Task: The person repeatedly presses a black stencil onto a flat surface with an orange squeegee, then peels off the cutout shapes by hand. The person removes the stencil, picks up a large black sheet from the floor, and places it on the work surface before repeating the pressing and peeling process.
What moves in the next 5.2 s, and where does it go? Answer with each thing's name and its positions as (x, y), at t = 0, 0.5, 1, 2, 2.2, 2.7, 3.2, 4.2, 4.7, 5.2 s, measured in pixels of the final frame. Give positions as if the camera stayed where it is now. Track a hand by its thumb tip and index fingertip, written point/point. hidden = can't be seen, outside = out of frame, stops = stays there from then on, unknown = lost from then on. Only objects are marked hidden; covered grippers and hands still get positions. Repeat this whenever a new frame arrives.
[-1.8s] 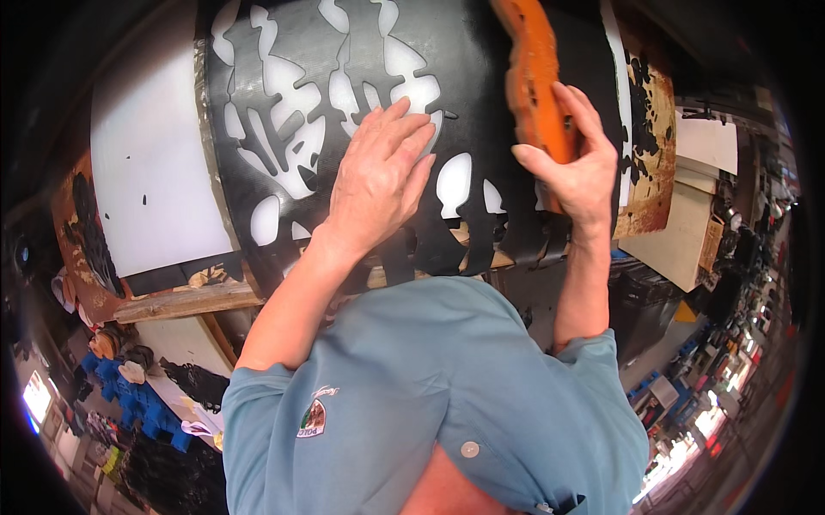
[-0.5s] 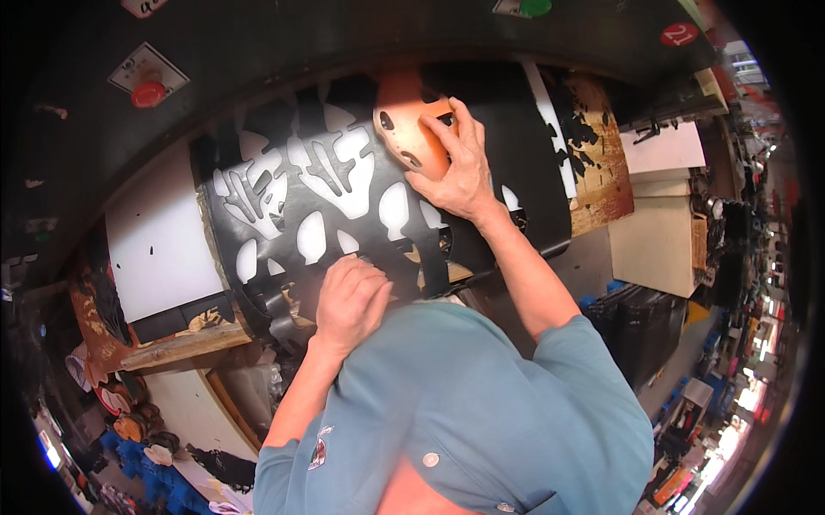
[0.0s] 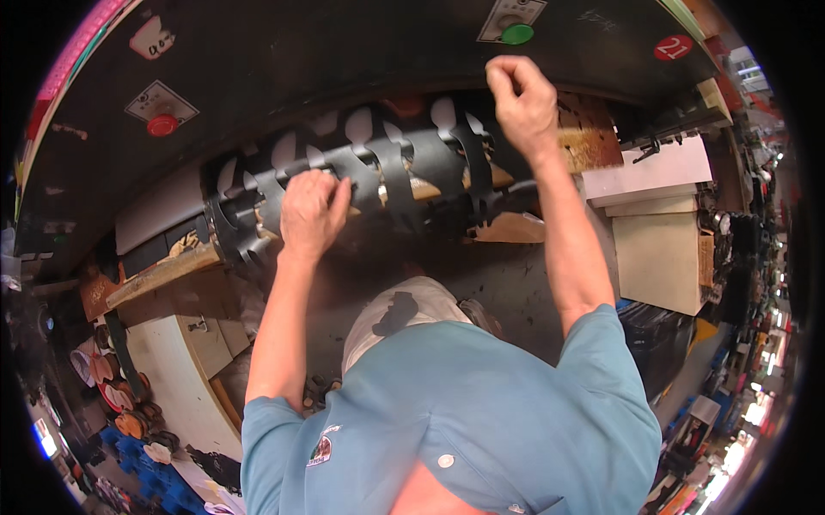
orange cutting die: (407, 106) (407, 106) (407, 106) (377, 74) (389, 58) (413, 46) (424, 51) (444, 73) stops
large black sheet: (367, 167) (384, 166) (373, 166) (339, 145) stops
sliding wooden tray with white cutting board: (342, 174) (359, 176) (334, 179) (303, 150) stops
black lattice cutout: hidden hidden hidden hidden hidden (404, 61) (395, 97) (348, 85) (345, 98) (333, 113)
left hand: (345, 182)/(332, 191) (345, 174)/(330, 185) (350, 178)/(340, 183) (357, 92)/(354, 74) (357, 95)/(353, 76) (444, 98)/(422, 77) (361, 110)/(369, 111) (331, 119)/(337, 113) (316, 118)/(321, 113) (297, 144)/(303, 139)
right hand: (493, 69)/(494, 68) (454, 151)/(459, 145) (461, 158)/(461, 150) (378, 122)/(396, 74) (394, 79)/(411, 58) (422, 52)/(415, 46) (439, 50)/(423, 49) (347, 106)/(342, 96) (361, 51)/(363, 58) (381, 27)/(386, 45)

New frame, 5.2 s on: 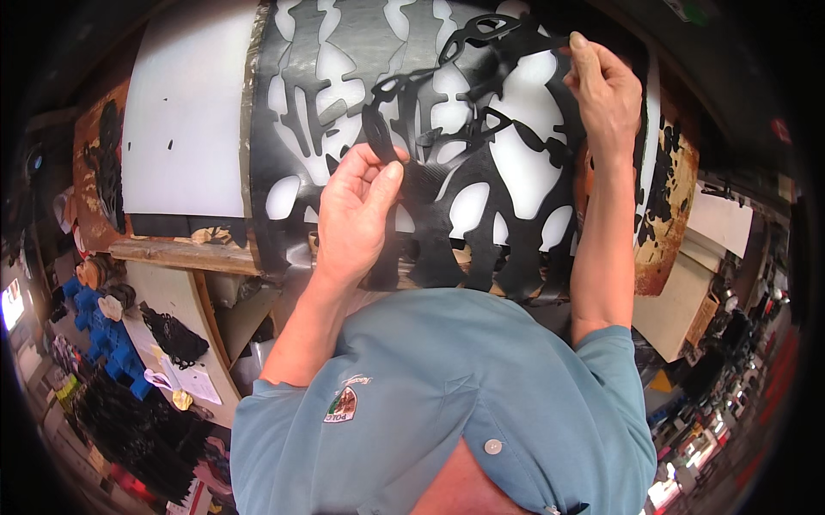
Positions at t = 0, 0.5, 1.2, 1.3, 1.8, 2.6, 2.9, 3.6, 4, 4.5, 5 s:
orange cutting die: (610, 147) (610, 147) (610, 147) (610, 147) (610, 147) (610, 147) (610, 147) (590, 136) (641, 167) (563, 120) (555, 126)
black lattice cutout: (445, 103) (434, 108) (390, 156) (385, 154) (313, 157) (116, 150) (122, 151) hidden hidden hidden hidden
black pronged offcut: (522, 45) (491, 63) (593, 50) (579, 50) (512, 102) hidden hidden hidden hidden hidden hidden
left hand: (393, 167)/(402, 155) (431, 190)/(421, 175) (346, 226)/(330, 211) (332, 218)/(322, 198) (233, 200)/(245, 186) (113, 198)/(115, 193) (110, 207)/(106, 209) (567, 102)/(564, 70) (577, 291)/(599, 259) (526, 150)/(535, 115) (522, 175)/(536, 160)
right hand: (573, 36)/(558, 52) (458, 116)/(458, 105) (671, 54)/(662, 72) (642, 57)/(632, 76) (509, 158)/(522, 130) (541, 145)/(546, 133) (529, 141)/(537, 127) (557, 201)/(614, 159) (633, 232)/(657, 190) (569, 199)/(604, 156) (605, 219)/(622, 204)

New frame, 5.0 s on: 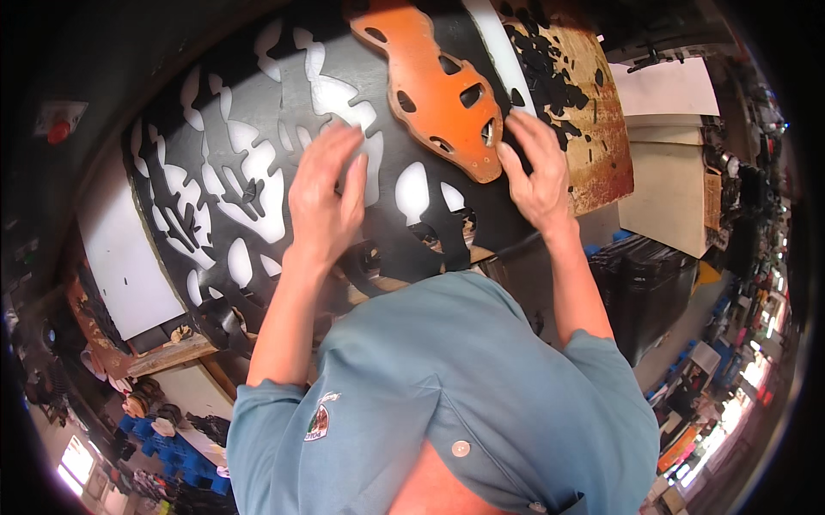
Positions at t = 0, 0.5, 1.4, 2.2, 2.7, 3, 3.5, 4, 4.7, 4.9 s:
orange cutting die: (432, 88) (439, 93) (439, 93) (439, 93) (439, 93) (439, 93) (445, 142) (498, 141) (511, 160) (513, 161)
large black sheet: (316, 161) (327, 183) (358, 205) (357, 202) (354, 195) (357, 221) (348, 255) stops
sliding wooden tray with white cutting board: (297, 167) (301, 183) (319, 179) (320, 185) (318, 181) (321, 198) (327, 243) stops
black lattice cutout: hidden hidden hidden hidden hidden hidden hidden hidden (457, 237) (432, 254)
left hand: (360, 163)/(358, 142) (391, 249)/(386, 256) (402, 240)/(394, 250) (397, 225)/(387, 241) (394, 221)/(384, 235) (417, 279)/(408, 294) (414, 289)/(412, 273) (410, 225)/(406, 198) (464, 274)/(474, 264) (421, 275)/(433, 269)
right hand: (497, 148)/(510, 121) (517, 190)/(533, 198) (550, 188)/(554, 189) (524, 170)/(532, 164) (525, 174)/(531, 161) (533, 229)/(541, 214) (451, 262)/(480, 201) (503, 263)/(498, 184) (498, 255)/(487, 198) (504, 251)/(487, 196)

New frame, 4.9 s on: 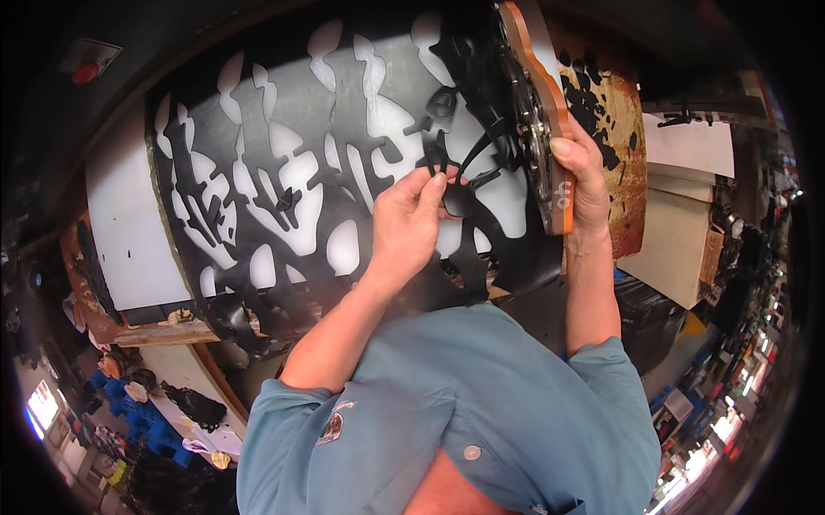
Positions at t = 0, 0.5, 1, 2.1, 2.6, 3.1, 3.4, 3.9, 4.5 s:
orange cutting die: (544, 116) (517, 119) (471, 96) (498, 89) (477, 100) (483, 110) (503, 113) (689, 190) (579, 173)
large black sheet: (351, 174) (351, 174) (351, 174) (351, 174) (351, 174) (351, 174) (339, 160) (348, 156) (338, 191)
black lattice cutout: (467, 129) (328, 162) (258, 224) (101, 252) (96, 274) stops
left hand: (442, 172)/(457, 172) (274, 230)/(291, 226) (239, 287)/(237, 272) (107, 296)/(107, 290) (155, 199)/(168, 178) (340, 79)/(297, 73) (316, 77)/(287, 82) (297, 84)/(286, 106) (315, 161)/(299, 180)
right hand: (553, 141)/(531, 98) (515, 141)/(523, 96) (461, 160)/(502, 99) (503, 146)/(524, 93) (474, 160)/(507, 101) (470, 160)/(506, 98) (498, 157)/(520, 97) (713, 275)/(675, 161) (601, 194)/(570, 166)

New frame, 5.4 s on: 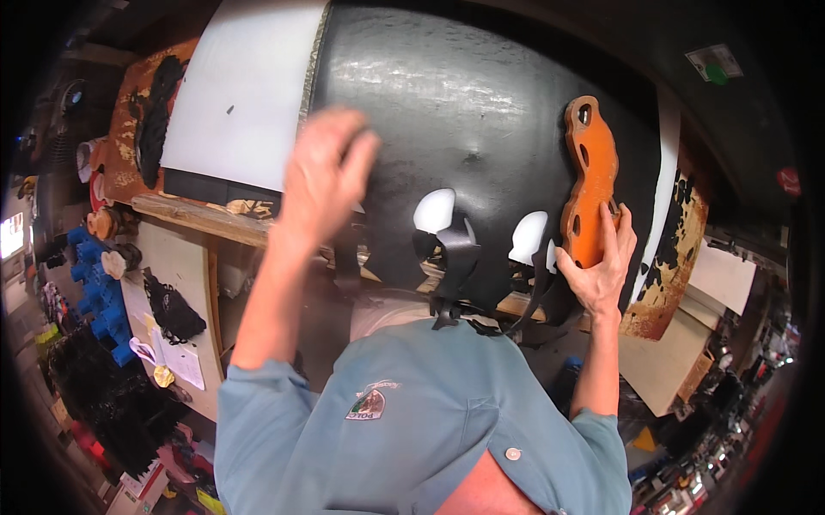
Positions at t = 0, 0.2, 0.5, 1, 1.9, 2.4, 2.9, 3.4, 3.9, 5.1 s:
orange cutting die: (589, 183) (587, 180) (472, 105) (389, 101) (377, 78) (377, 71) (374, 81) (354, 106) hidden (334, 133)
large black sheet: (470, 167) (464, 149) (450, 132) (450, 141) (444, 145) (456, 131) (442, 141) (443, 186) (439, 190) (421, 186)
sliding wooden tray with white cutting board: (406, 142) (406, 142) (406, 142) (406, 142) (406, 142) (406, 142) (406, 142) (404, 144) (407, 144) (362, 153)
left hand: (375, 150)/(369, 130) (344, 107)/(327, 78) (332, 97)/(326, 72) (321, 99)/(312, 79) (331, 78)/(317, 94) (332, 69)/(320, 83) (321, 183)/(323, 187) (359, 209)/(346, 211) (341, 169)/(328, 180) (348, 198)/(333, 206)
right hand: (565, 254)/(603, 205) (559, 248)/(599, 199) (462, 198)/(496, 125) (382, 169)/(395, 91) (365, 136)/(376, 76) (363, 133)/(388, 79) (384, 179)/(414, 104) (381, 160)/(406, 106) (659, 216)/(647, 223) (560, 242)/(564, 236)

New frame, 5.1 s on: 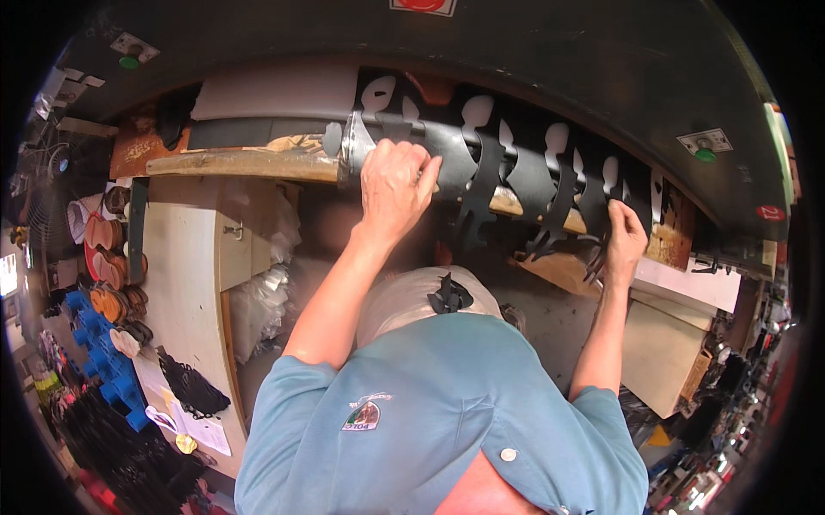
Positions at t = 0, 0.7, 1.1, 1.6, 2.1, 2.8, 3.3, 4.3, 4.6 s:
orange cutting die: (433, 90) (398, 163) (435, 228) (450, 226) (488, 261) (478, 270) stops
large black sheet: (503, 154) (477, 239) (481, 255) (501, 238) (470, 242) (470, 242) (470, 242) (470, 242) (477, 233)
sliding wooden tray with white cutting board: (425, 135) (377, 236) stops
black lattice cutout: hidden hidden hidden hidden (395, 219) (392, 231) (302, 229) (379, 237) (406, 139)
black pronged offcut: hidden hidden hidden hidden (392, 201) (391, 214) (535, 131) (477, 167) (479, 174)
left hand: (436, 161)/(424, 166) (351, 196)/(352, 172) (359, 234)/(359, 209) (395, 194)/(387, 157) (381, 256)/(370, 227) (375, 276)/(374, 245) (239, 229)/(248, 226) (364, 235)/(356, 221) (352, 132)/(344, 161)
right hand: (615, 203)/(614, 200) (379, 231)/(412, 165) (441, 283)/(459, 200) (485, 281)/(468, 207) (502, 310)/(505, 231) (400, 280)/(395, 259) (599, 149)/(590, 155) (375, 135)/(384, 173) (394, 139)/(397, 171)

